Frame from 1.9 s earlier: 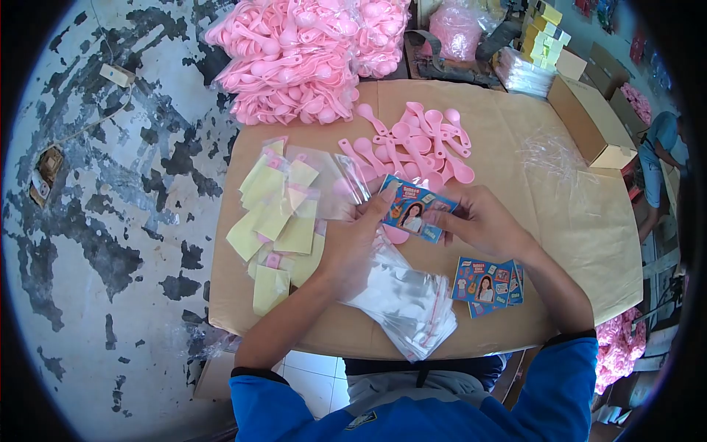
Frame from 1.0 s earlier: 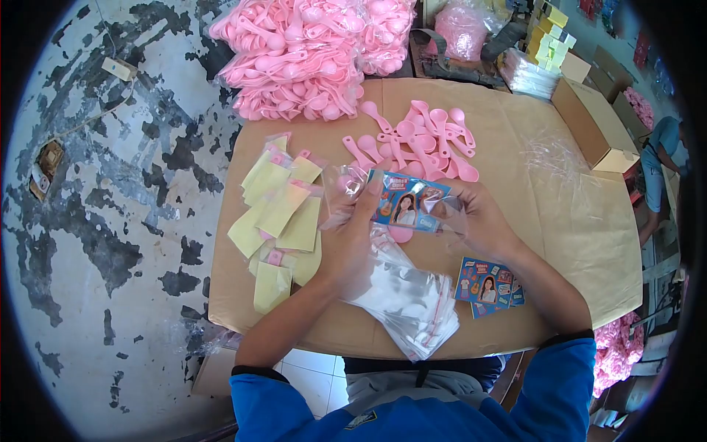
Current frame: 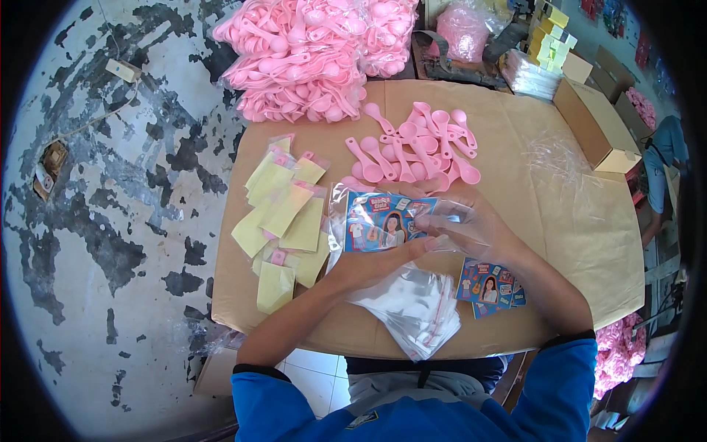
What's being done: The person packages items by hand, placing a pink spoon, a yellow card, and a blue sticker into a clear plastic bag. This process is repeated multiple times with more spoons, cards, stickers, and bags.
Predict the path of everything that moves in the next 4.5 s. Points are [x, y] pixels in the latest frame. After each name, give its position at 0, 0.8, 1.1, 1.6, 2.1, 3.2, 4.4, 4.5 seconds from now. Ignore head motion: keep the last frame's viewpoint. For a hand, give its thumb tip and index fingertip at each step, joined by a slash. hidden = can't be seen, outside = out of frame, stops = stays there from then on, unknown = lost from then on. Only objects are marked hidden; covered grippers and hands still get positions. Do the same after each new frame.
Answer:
blue printed card with yellow back: [387, 222] [327, 195] [338, 194] [324, 183] [396, 157] [443, 231] [426, 273] [427, 275]
clear plastic bag: [400, 222] [367, 186] [377, 188] [368, 173] [429, 149] [440, 206] [429, 248] [430, 250]
pink plastic spoon: [442, 129] [442, 129] [460, 136] [453, 156] [507, 118] [487, 207] [462, 233] [463, 237]
left hand: [434, 246]/[434, 224] [387, 189]/[358, 159] [396, 196]/[373, 160] [369, 176]/[345, 142] [382, 186]/[372, 150] [435, 229]/[437, 210] [413, 212]/[415, 178] [416, 215]/[418, 183]
right hand: [422, 229]/[416, 223] [449, 134]/[461, 133] [454, 141]/[463, 135] [470, 152]/[459, 156] [494, 136]/[491, 133] [458, 159]/[447, 141] [439, 192]/[434, 171] [438, 191]/[438, 175]

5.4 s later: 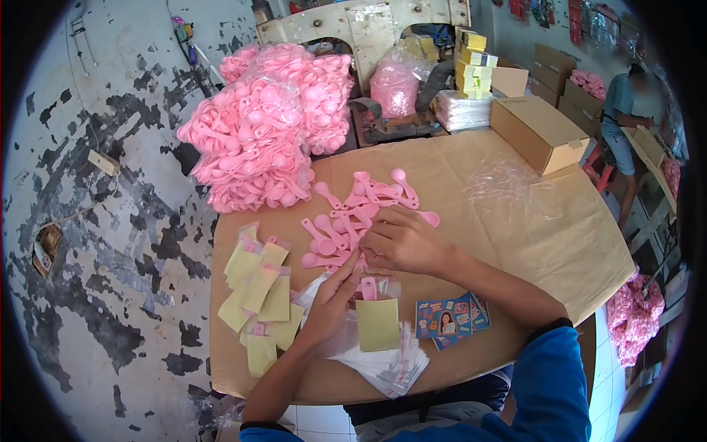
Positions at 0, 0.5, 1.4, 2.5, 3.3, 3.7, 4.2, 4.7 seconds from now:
blue printed card with yellow back: [378, 325] [367, 319] [373, 314] [382, 324] [377, 322] [380, 321] [370, 302] [410, 305]
clear plastic bag: [377, 304] [367, 301] [371, 294] [384, 300] [378, 300] [382, 298] [371, 284] [409, 287]
pink plastic spoon: [369, 291] [359, 287] [365, 281] [380, 291] [373, 288] [376, 286] [366, 270] [403, 273]
left hand: [356, 278]/[358, 254] [346, 273]/[346, 245] [344, 269]/[356, 265] [366, 276]/[375, 263] [358, 273]/[369, 262] [359, 269]/[370, 264] [349, 253]/[357, 244] [386, 255]/[396, 251]
right hand: [373, 256]/[372, 245] [403, 204]/[408, 203] [391, 272]/[385, 263] [388, 278]/[392, 256] [421, 237]/[414, 237] [424, 256]/[419, 254] [461, 238]/[455, 215] [419, 269]/[410, 254]

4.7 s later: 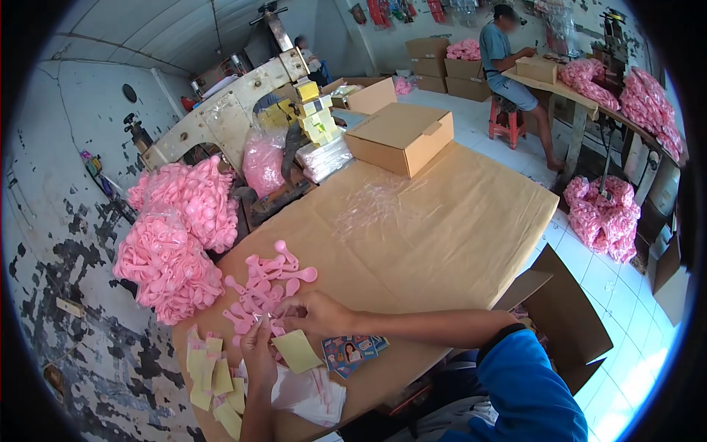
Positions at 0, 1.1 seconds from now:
left hand: [262, 321]/[271, 315] [265, 337]/[273, 333]
right hand: [283, 323]/[275, 314] [302, 320]/[285, 328]

